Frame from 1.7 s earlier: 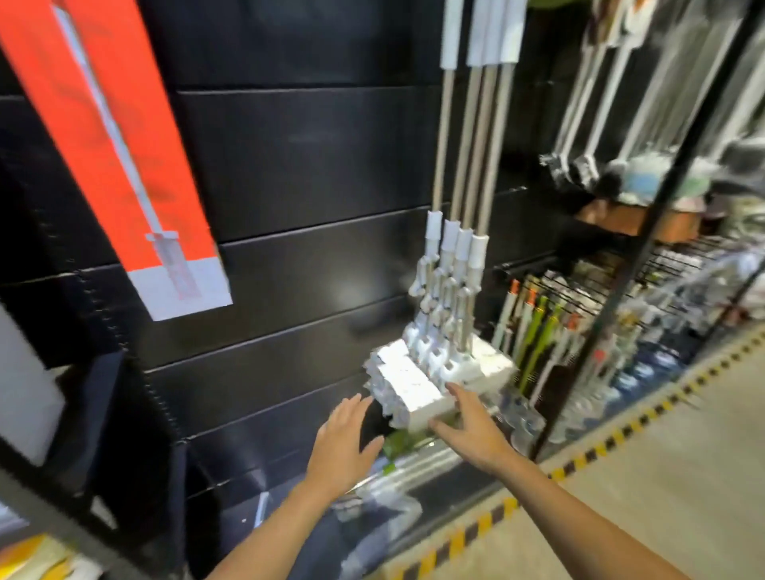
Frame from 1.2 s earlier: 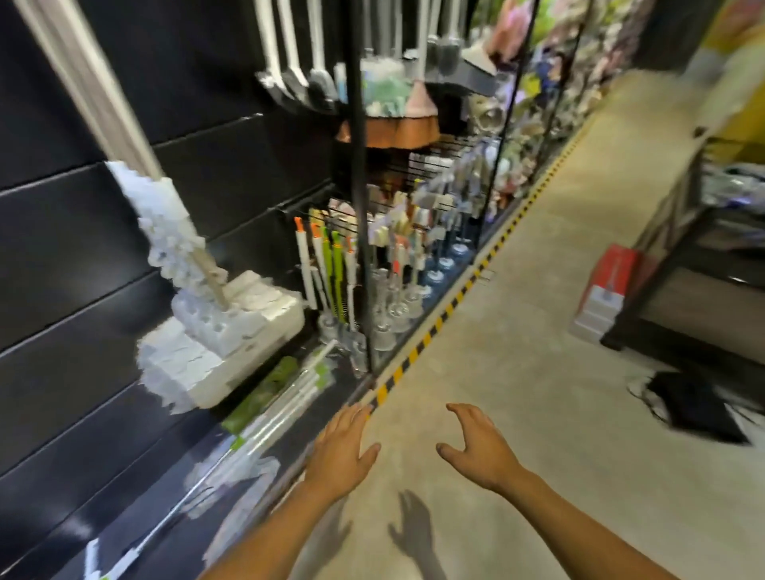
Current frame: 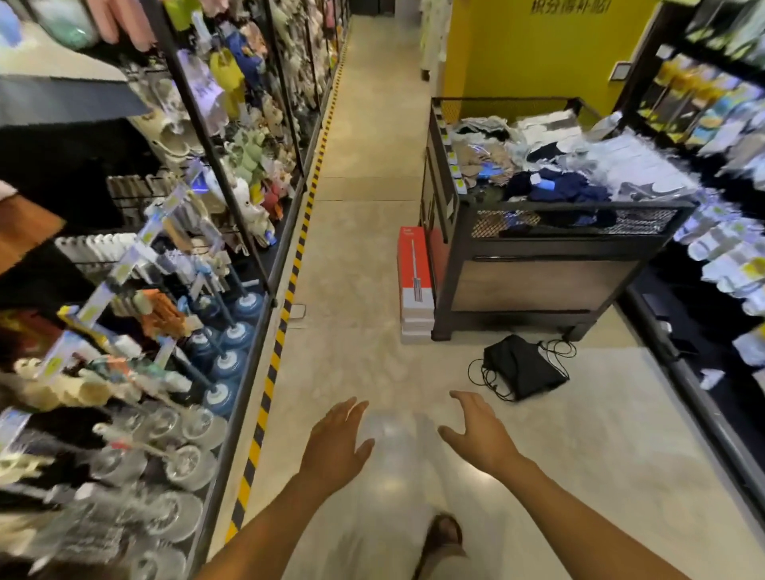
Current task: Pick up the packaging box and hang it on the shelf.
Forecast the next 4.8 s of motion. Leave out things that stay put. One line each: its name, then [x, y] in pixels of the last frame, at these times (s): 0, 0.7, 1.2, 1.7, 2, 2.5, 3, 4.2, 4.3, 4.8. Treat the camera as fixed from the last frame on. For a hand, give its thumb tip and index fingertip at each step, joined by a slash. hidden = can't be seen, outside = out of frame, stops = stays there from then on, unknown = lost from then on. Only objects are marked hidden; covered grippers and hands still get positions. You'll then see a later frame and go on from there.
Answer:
red and white mop box: [415, 273] [415, 273] [415, 273] [415, 273] [416, 273] [414, 276] [406, 272] [391, 229] [392, 219] [361, 212]
left hand: [374, 428]/[366, 393] [405, 247]/[396, 231] [390, 228]/[386, 222] [404, 270]/[405, 266] [410, 284]/[406, 285] [401, 288]/[399, 290] [392, 270]/[388, 276] [379, 188]/[376, 198] [378, 180]/[374, 189] [341, 133]/[331, 145]
right hand: [440, 422]/[452, 389] [431, 249]/[438, 239] [410, 228]/[414, 224] [410, 269]/[415, 267] [418, 288]/[424, 287] [422, 285]/[428, 286] [412, 259]/[410, 271] [399, 151]/[400, 161] [398, 138]/[396, 150] [366, 124]/[359, 131]

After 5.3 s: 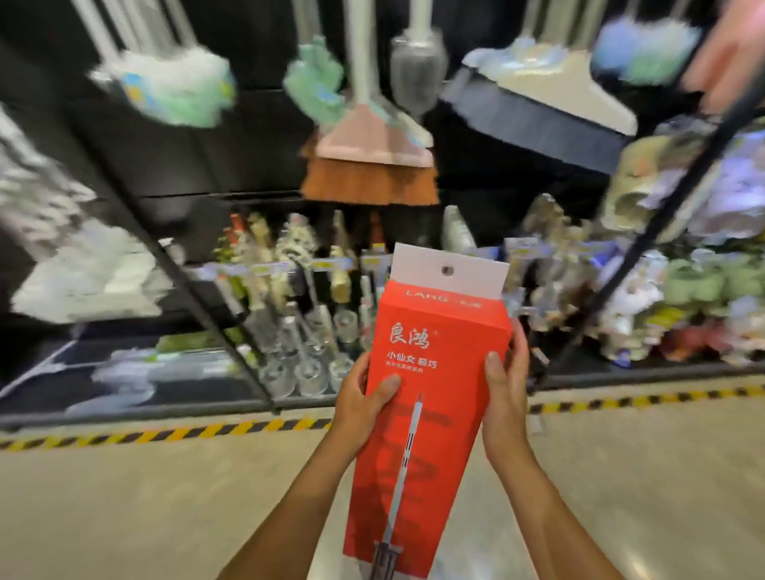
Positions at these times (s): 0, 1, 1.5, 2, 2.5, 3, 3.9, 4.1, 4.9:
red and white mop box: [421, 425] outside outside outside outside outside outside outside outside
left hand: [405, 374]/[392, 354] outside outside outside outside outside outside outside outside
right hand: [482, 353]/[505, 319] outside outside outside outside outside outside outside outside

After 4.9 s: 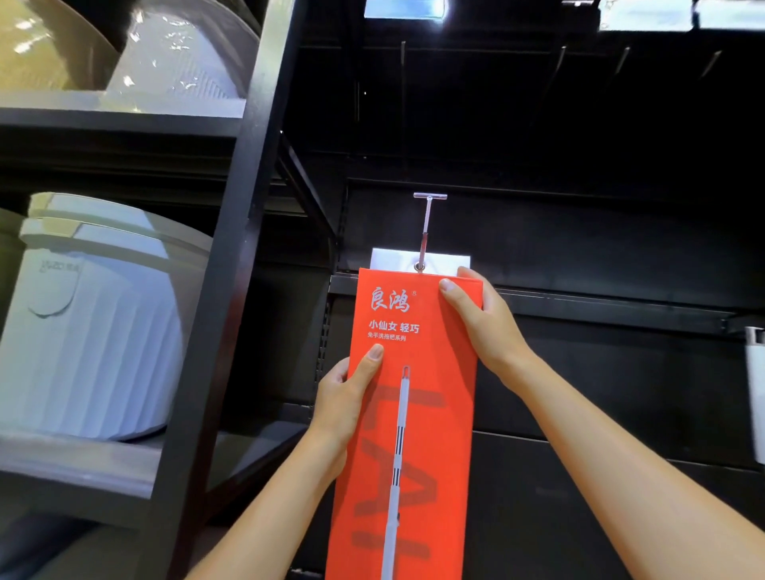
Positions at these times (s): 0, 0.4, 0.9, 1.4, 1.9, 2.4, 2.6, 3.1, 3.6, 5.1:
red and white mop box: [406, 442] [400, 444] [397, 471] [389, 476] [389, 476] hidden hidden hidden hidden hidden
left hand: [383, 349]/[390, 361] [382, 351]/[388, 363] [374, 370]/[364, 366] outside/[394, 551] unknown
right hand: [441, 281]/[457, 267] [430, 295]/[444, 289] [436, 313]/[441, 298] outside unknown

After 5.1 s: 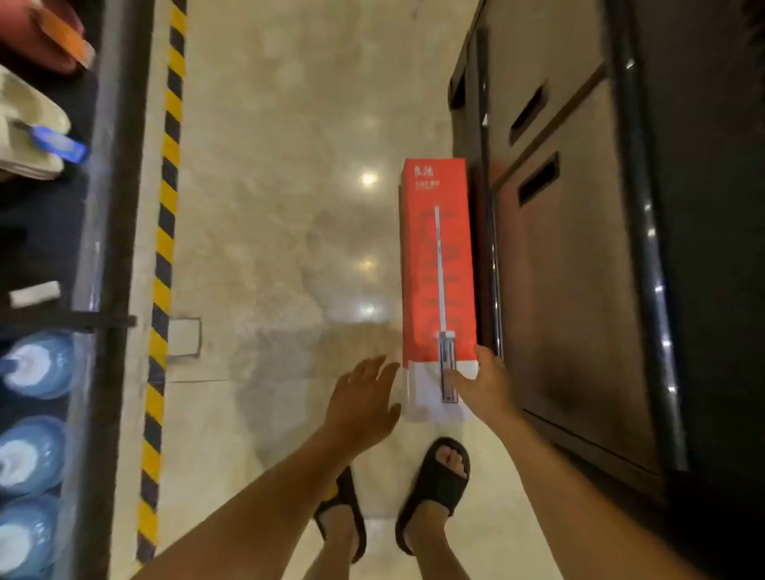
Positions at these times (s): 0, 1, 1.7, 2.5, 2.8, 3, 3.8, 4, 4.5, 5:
red and white mop box: [439, 281] [435, 283] [423, 300] [362, 304] [341, 339] [334, 337] outside hidden hidden hidden
left hand: [400, 401]/[394, 357] [423, 351]/[422, 355] [403, 370]/[388, 354] [334, 346]/[323, 326] [280, 233]/[282, 237] [276, 264]/[272, 252] unknown
right hand: [447, 375]/[459, 353] [421, 386]/[435, 345] [452, 336]/[456, 336] [409, 296]/[396, 313] [394, 356]/[384, 356] [383, 377]/[391, 351] unknown

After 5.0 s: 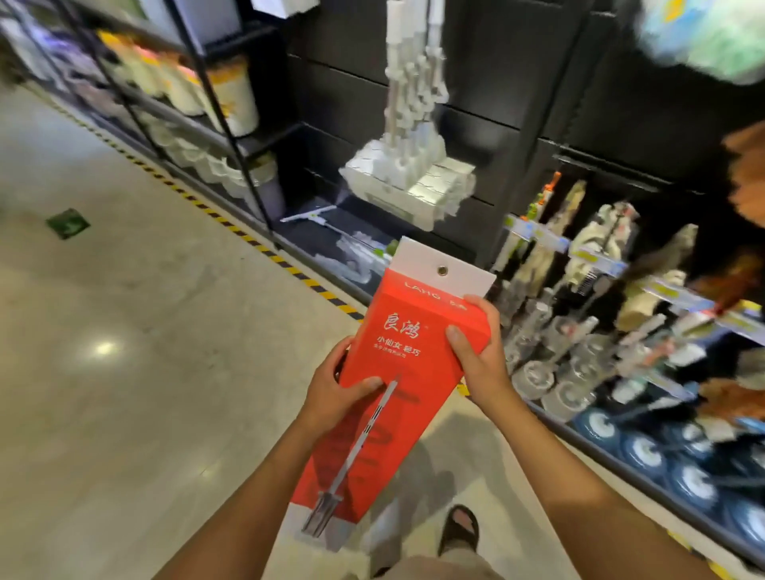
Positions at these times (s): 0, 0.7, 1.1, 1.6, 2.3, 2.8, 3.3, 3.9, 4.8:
red and white mop box: [388, 395] [194, 273] [100, 239] [107, 142] outside outside outside outside outside
left hand: [381, 376]/[366, 338] [165, 253]/[141, 243] [66, 214]/[44, 208] [95, 129]/[86, 123] outside outside outside outside outside
right hand: [449, 328]/[465, 301] [182, 184]/[194, 168] [70, 149]/[87, 139] [101, 75]/[119, 65] outside outside outside outside outside

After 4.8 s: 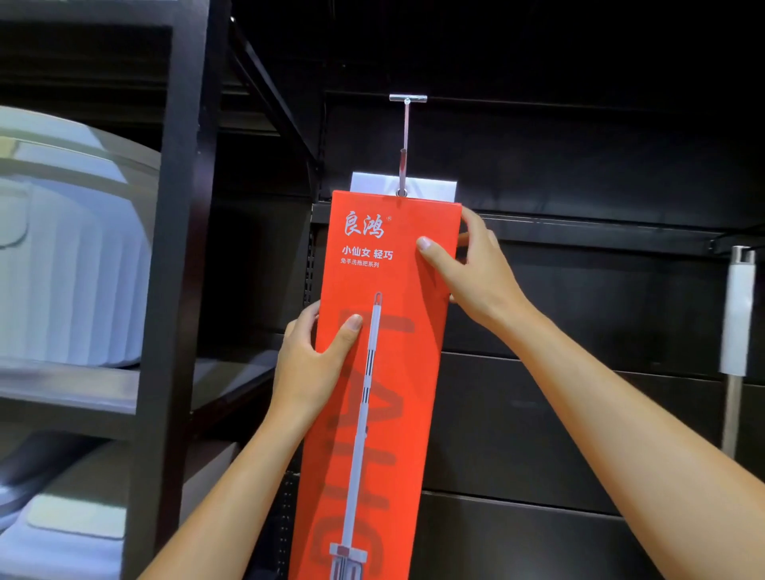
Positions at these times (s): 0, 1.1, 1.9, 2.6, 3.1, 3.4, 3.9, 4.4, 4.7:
red and white mop box: [375, 395] outside hidden hidden hidden hidden hidden hidden hidden

